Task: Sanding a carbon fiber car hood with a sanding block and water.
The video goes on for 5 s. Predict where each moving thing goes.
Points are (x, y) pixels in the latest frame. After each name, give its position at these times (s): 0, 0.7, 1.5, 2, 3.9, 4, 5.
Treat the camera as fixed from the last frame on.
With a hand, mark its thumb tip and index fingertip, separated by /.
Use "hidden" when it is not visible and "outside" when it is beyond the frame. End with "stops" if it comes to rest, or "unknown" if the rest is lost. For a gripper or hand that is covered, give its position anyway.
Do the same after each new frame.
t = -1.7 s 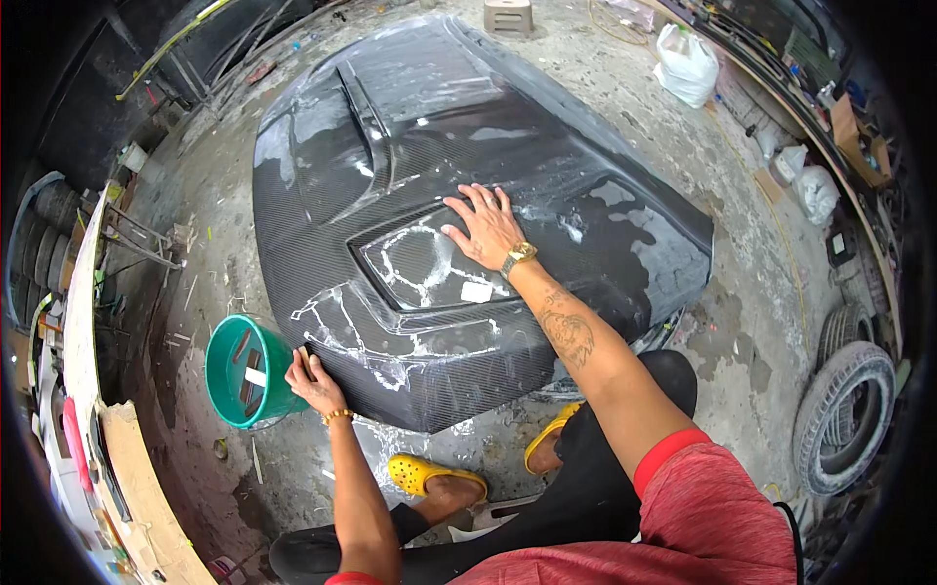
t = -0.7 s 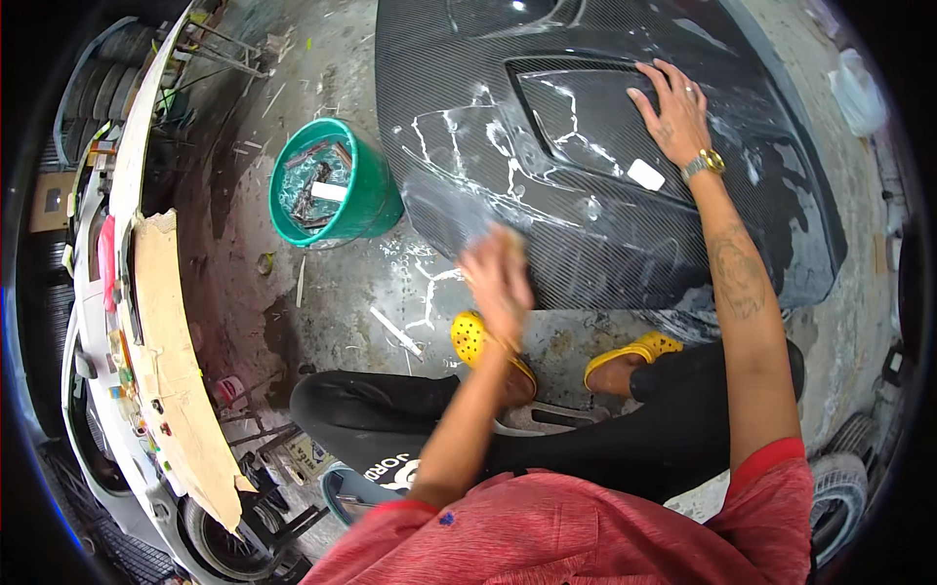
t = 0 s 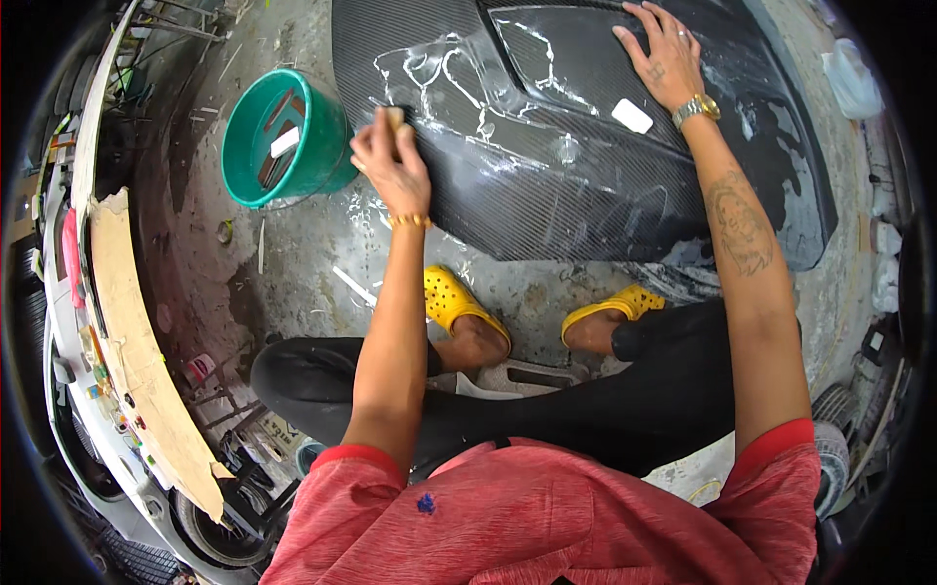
wooden sanding block with sandpaper: (388, 127) (590, 240) (499, 255) (493, 253) (586, 241) (605, 233) (594, 243)
left hand: (412, 140)/(391, 117) (593, 258)/(608, 229) (535, 261)/(579, 235) (501, 258)/(551, 239) (617, 251)/(678, 249) (627, 252)/(683, 250) (600, 263)/(646, 242)
right hand: (620, 33)/(627, 1) (623, 30)/(634, 2) (768, 195)/(782, 167) (766, 194)/(779, 167) (772, 194)/(788, 170) stops

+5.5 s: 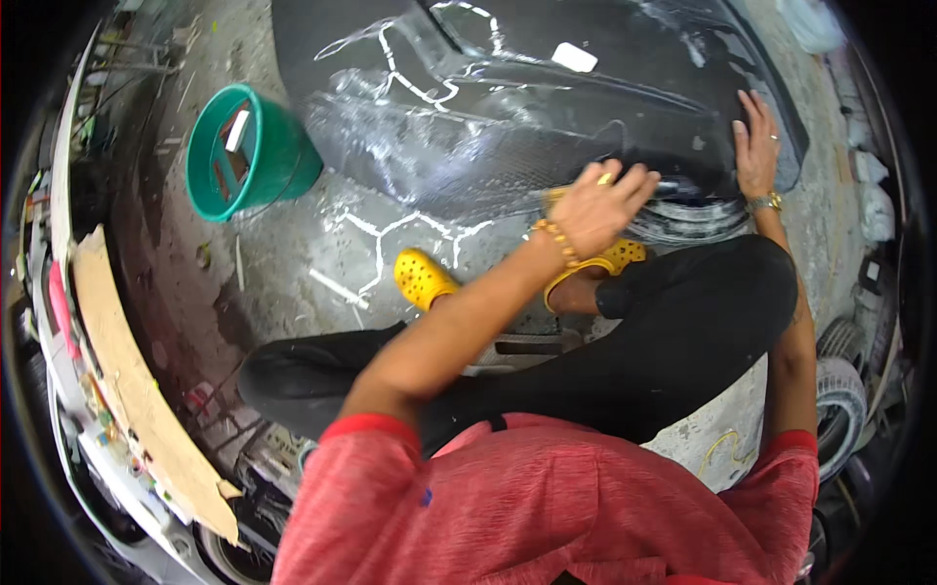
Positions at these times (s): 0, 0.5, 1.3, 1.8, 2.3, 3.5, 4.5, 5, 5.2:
wooden sanding block with sandpaper: (597, 189) (636, 160) (556, 178) (598, 166) (641, 176) (231, 148) (541, 168) (663, 173) (519, 168)
left hand: (587, 214)/(632, 181) (627, 190)/(678, 171) (571, 197)/(629, 189) (621, 193)/(675, 190) (655, 208)/(694, 200) (244, 141)/(237, 136) (546, 184)/(564, 149) (662, 193)/(690, 177) (537, 178)/(553, 149)

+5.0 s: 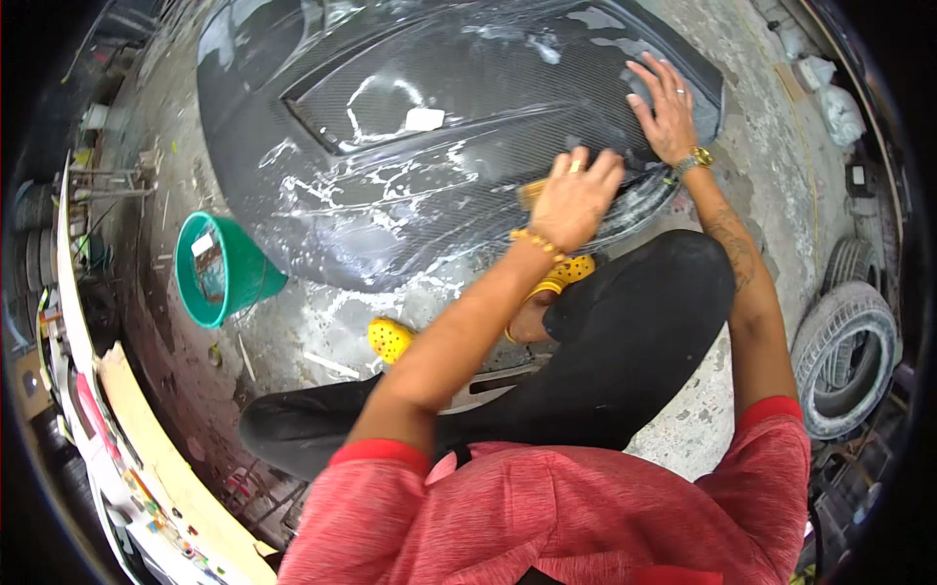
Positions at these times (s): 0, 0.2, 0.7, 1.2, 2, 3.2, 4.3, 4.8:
wooden sanding block with sandpaper: (564, 183) (419, 233) (448, 217) (374, 241) (309, 275) (322, 270) (339, 270) (302, 236)
left hand: (568, 202)/(593, 176) (440, 234)/(441, 206) (462, 236)/(455, 205) (382, 233)/(369, 216) (312, 265)/(299, 261) (333, 269)/(314, 261) (334, 260)/(312, 252) (313, 236)/(289, 225)
right hand: (630, 94)/(632, 61) (630, 96)/(632, 63) (638, 93)/(637, 59) (646, 89)/(639, 58) (655, 88)/(647, 57) stops

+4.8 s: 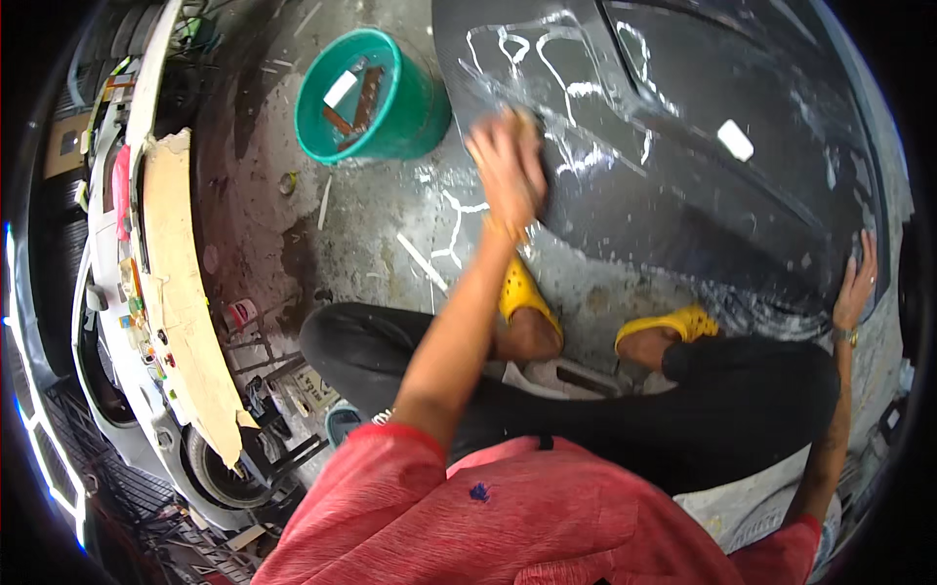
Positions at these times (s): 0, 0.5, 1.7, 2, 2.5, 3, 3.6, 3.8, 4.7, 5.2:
wooden sanding block with sandpaper: (512, 132) (476, 86) (523, 185) (447, 103) (474, 173) (463, 148) (473, 173) (446, 109) (445, 104) (484, 158)
left hand: (524, 140)/(506, 111) (502, 96)/(487, 81) (518, 159)/(497, 132) (471, 115)/(451, 101) (479, 150)/(458, 135) (476, 137)/(452, 120) (475, 161)/(458, 139) (464, 134)/(446, 115) (460, 117)/(439, 99) (491, 152)/(475, 123)

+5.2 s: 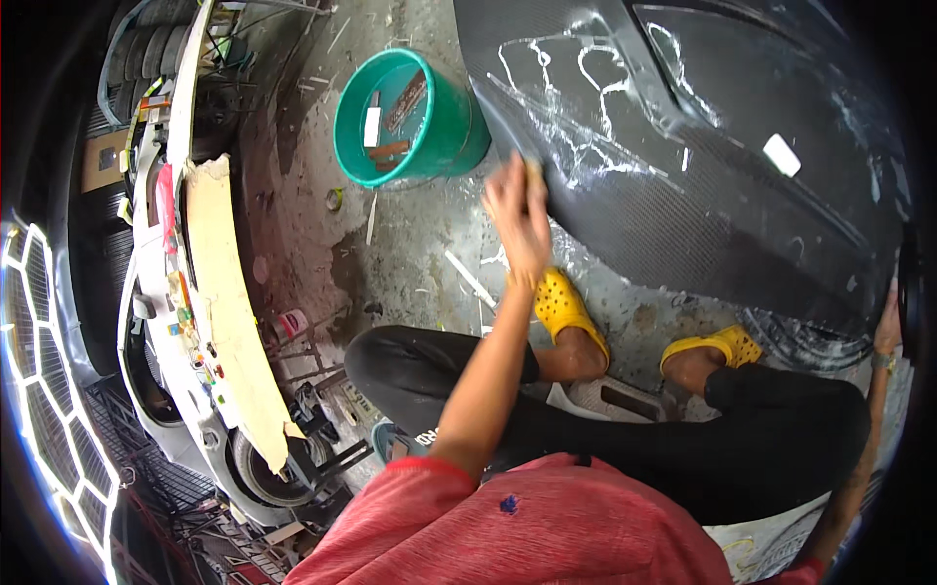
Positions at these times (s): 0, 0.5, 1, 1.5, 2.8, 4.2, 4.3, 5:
wooden sanding block with sandpaper: (526, 180) (557, 193) (588, 191) (595, 156) (528, 113) (606, 195) (583, 170) (549, 157)
left hand: (532, 173)/(514, 144) (555, 186)/(538, 156) (591, 180)/(586, 145) (600, 173)/(609, 142) (544, 126)/(533, 89) (611, 188)/(593, 149) (589, 165)/(571, 128) (556, 150)/(534, 118)

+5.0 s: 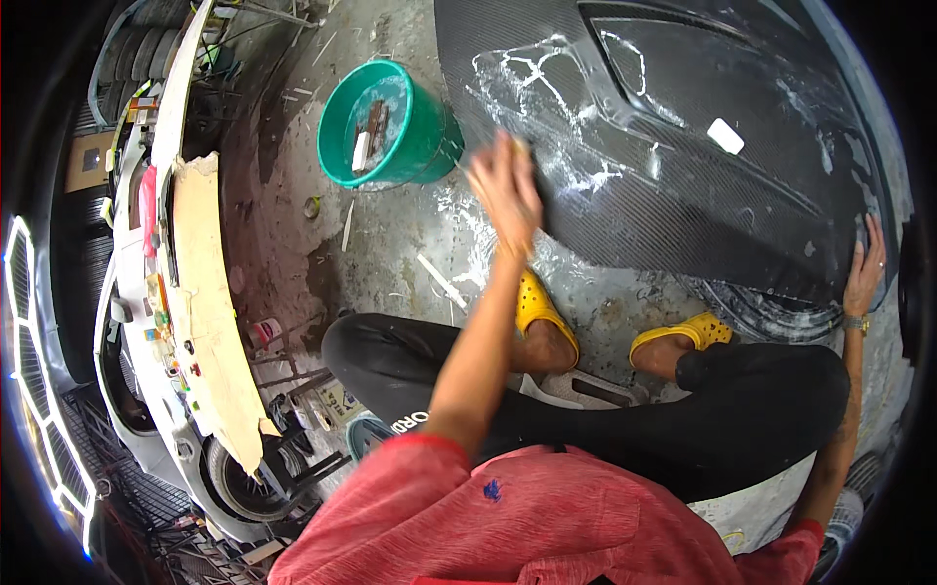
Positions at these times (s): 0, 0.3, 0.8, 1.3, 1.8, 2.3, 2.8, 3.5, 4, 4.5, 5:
wooden sanding block with sandpaper: (514, 155) (462, 107) (576, 254) (574, 259) (632, 262) (648, 267) (699, 268) (667, 266) (662, 267) (655, 270) (679, 262)
left hand: (520, 148)/(501, 120) (488, 126)/(469, 105) (616, 264)/(644, 238) (610, 270)/(641, 247) (669, 275)/(716, 257) (665, 281)/(712, 268) (700, 284)/(737, 267) (684, 274)/(718, 259) (654, 276)/(691, 265) (681, 277)/(715, 258) (710, 274)/(747, 258)

